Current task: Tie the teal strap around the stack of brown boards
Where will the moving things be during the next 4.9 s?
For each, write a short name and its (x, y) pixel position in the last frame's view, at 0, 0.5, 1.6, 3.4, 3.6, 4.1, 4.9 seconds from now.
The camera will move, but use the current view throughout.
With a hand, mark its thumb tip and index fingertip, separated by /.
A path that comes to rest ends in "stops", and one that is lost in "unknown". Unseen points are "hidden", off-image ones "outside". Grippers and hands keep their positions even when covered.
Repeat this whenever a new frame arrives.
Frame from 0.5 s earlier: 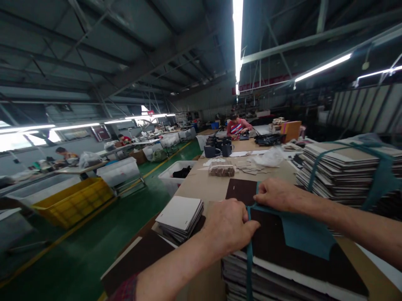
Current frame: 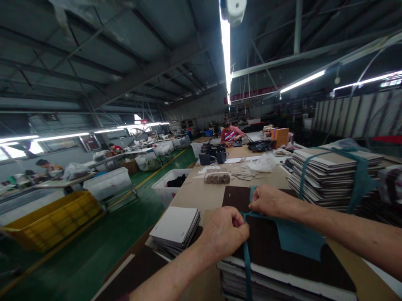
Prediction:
teal fabric strap: (250, 216) (249, 215) (244, 206) (248, 204) (247, 209) (246, 221) (251, 223)
left hand: (244, 228)/(243, 232) (242, 226)/(241, 228) (242, 204)/(239, 206) (242, 208)/(257, 190) (236, 203)/(244, 202) (210, 221)/(194, 234) (242, 216)/(245, 206)
right hand: (253, 208)/(260, 212) (250, 203)/(254, 205) (246, 201)/(253, 210) (246, 212)/(260, 219) (245, 206)/(259, 217) (245, 207)/(256, 220) (246, 208)/(257, 221)

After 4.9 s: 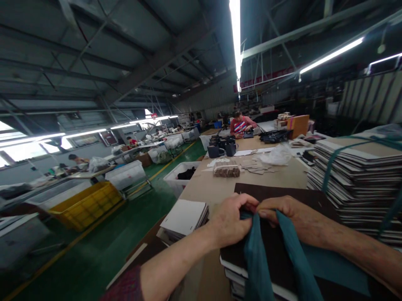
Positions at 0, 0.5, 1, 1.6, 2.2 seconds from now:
left hand: (253, 221)/(257, 209) (260, 219)/(259, 205) (257, 219)/(258, 203) (257, 222)/(256, 203) (260, 212)/(263, 211)
right hand: (258, 212)/(271, 227) (260, 211)/(262, 224) (261, 217)/(257, 223) (266, 215)/(262, 215) (267, 214)/(270, 217)

